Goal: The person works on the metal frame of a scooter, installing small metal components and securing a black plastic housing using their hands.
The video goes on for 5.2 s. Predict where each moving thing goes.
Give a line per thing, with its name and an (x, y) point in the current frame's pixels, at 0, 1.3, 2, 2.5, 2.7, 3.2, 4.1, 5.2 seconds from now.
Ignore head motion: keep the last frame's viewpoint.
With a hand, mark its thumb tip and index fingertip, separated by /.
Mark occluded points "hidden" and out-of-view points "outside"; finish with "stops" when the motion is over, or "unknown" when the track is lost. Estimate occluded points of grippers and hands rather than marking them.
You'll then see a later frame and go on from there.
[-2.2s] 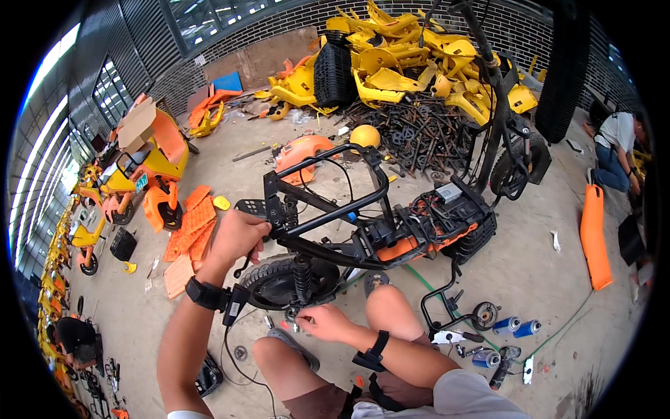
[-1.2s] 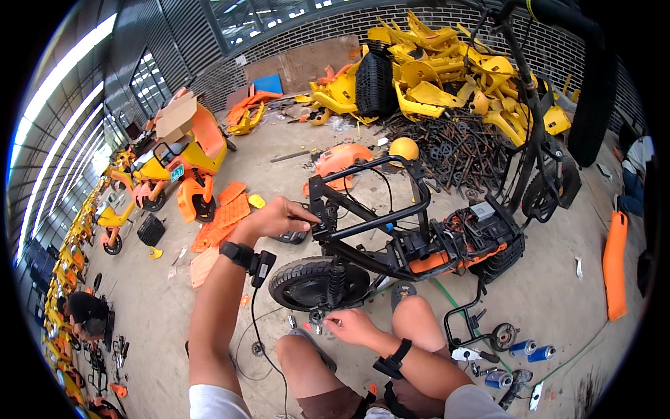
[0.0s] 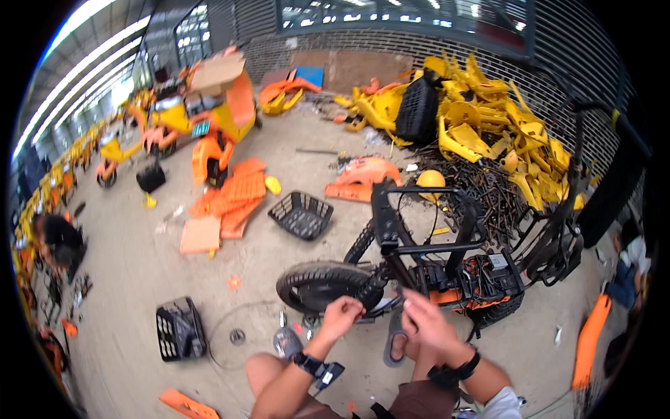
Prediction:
metal ring wrench: (403, 296) (405, 265) (365, 216) (413, 196) (411, 202) (414, 212) (408, 233) (357, 252)
left hand: (357, 304)/(358, 307) (382, 317)/(379, 312) (371, 316)/(370, 312) (383, 317)/(382, 311) (379, 316)/(379, 311) (376, 319)/(376, 314) (377, 324)/(377, 313) (375, 328)/(373, 320)
right hand: (404, 305)/(391, 295) (394, 251)/(393, 233) (377, 225)/(372, 220) (404, 198)/(409, 212) (406, 194)/(405, 207) (421, 196)/(411, 208) (422, 228)/(413, 230) (356, 256)/(367, 249)

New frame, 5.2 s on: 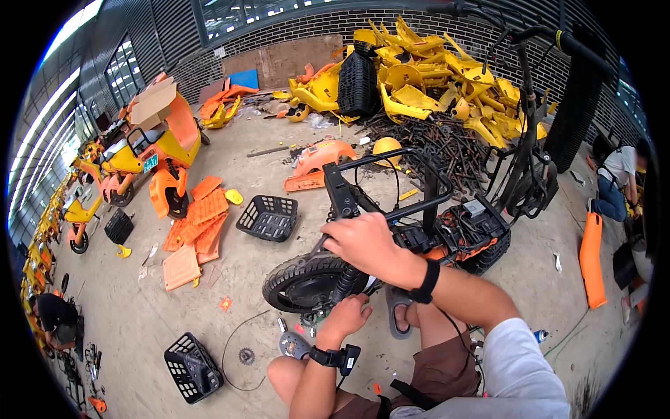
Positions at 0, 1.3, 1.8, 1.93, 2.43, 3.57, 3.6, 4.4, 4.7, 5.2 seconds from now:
metal ring wrench: (322, 240) (362, 193) (362, 191) (365, 189) (382, 206) (335, 246) (335, 245) (305, 246) (315, 212) (328, 167)
left hand: (371, 308)/(366, 301) (376, 309)/(370, 300) (372, 311)/(366, 302) (373, 312)/(367, 303) (373, 316)/(368, 307) (370, 319)/(367, 310) (370, 319)/(367, 310) (368, 319)/(365, 310) stops
right hand: (323, 244)/(332, 234) (363, 167)/(359, 189) (356, 175)/(358, 191) (358, 177)/(361, 190) (381, 198)/(378, 198) (350, 247)/(353, 245) (350, 247)/(354, 245) (321, 245)/(325, 230) (300, 229)/(302, 212) (319, 192)/(334, 192)

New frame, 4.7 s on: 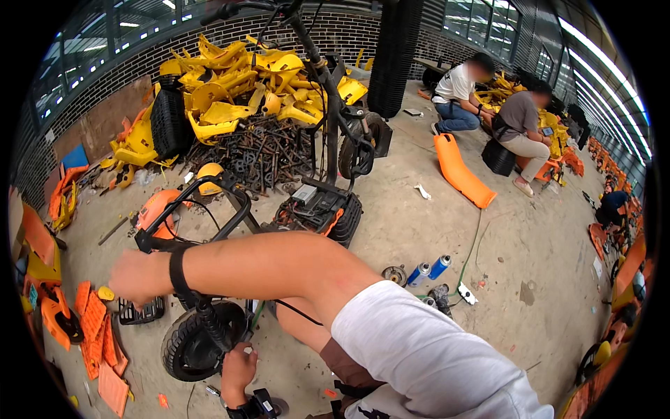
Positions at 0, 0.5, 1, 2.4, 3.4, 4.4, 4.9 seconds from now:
metal ring wrench: (144, 289) (139, 236) (172, 233) (153, 324) (246, 307) (247, 321) (252, 326)
left hand: (256, 355)/(251, 348) (256, 354)/(251, 347) (256, 353)/(251, 346) (256, 354)/(255, 345) (173, 325)/(177, 324) (163, 283)/(161, 283) (168, 282)/(164, 282)
right hand: (144, 310)/(137, 293) (143, 264)/(155, 257) (156, 249)/(164, 252) (163, 316)/(164, 310) (243, 301)/(238, 312) (244, 317)/(240, 325) (248, 315)/(247, 324)

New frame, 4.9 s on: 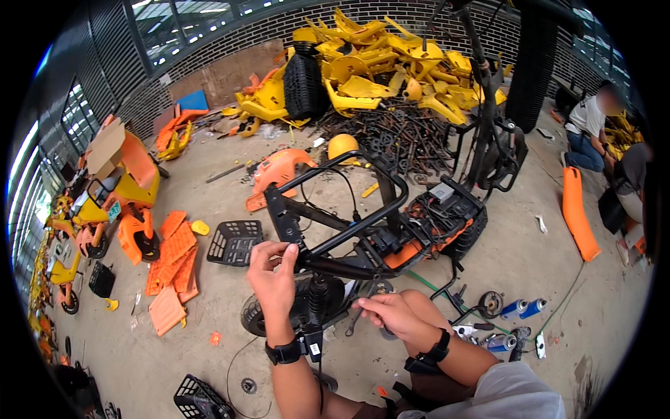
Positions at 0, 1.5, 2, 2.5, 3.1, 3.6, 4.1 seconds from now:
metal ring wrench: (359, 311) (363, 306) (363, 307) (359, 310) (352, 242) (337, 227) (334, 256)
left hand: (293, 248)/(288, 247) (289, 250)/(285, 245) (288, 249)/(286, 246) (279, 249)/(276, 244) (286, 292)/(295, 304) (295, 293)/(303, 304) (299, 298)/(305, 308)
right hand: (361, 301)/(354, 308) (363, 299)/(356, 308) (364, 299)/(356, 308) (362, 299)/(354, 307) (359, 235)/(346, 242) (327, 226)/(318, 230) (320, 263)/(315, 245)

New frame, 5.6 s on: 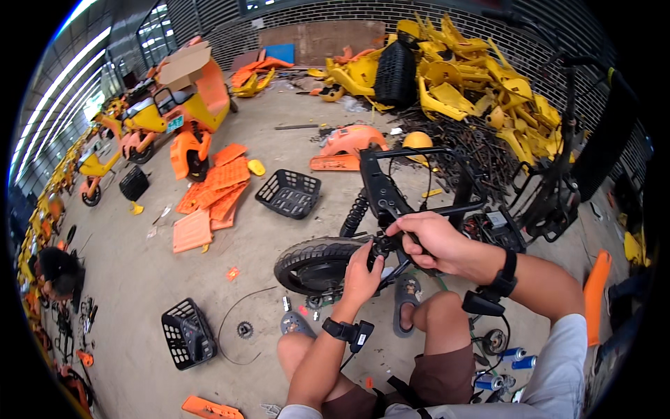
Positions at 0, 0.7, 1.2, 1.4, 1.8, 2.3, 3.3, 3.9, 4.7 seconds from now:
metal ring wrench: (411, 240) (386, 224) (407, 201) (409, 197) (401, 200) (404, 204) (429, 216) (431, 223) (427, 217)
right hand: (402, 222)/(391, 236) (387, 224)/(376, 231) (412, 201)/(417, 215) (412, 199)/(420, 211) (406, 199)/(414, 209) (407, 204)/(418, 225) (413, 209)/(418, 225) (411, 211)/(405, 233) (416, 207)/(411, 223)

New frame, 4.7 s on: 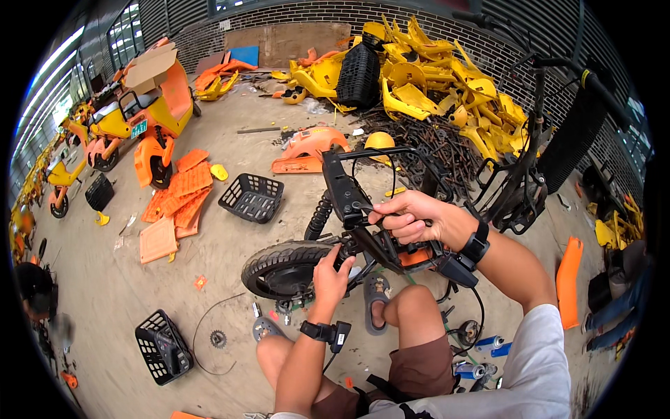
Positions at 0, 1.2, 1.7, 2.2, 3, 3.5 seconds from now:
metal ring wrench: (389, 215) (361, 203) (358, 202) (356, 199) (354, 197) (363, 198)
right hand: (379, 205)/(374, 221) (362, 202)/(379, 214) (360, 202)/(376, 209) (356, 202)/(380, 201) (358, 200)/(369, 198) (359, 215)/(375, 201)

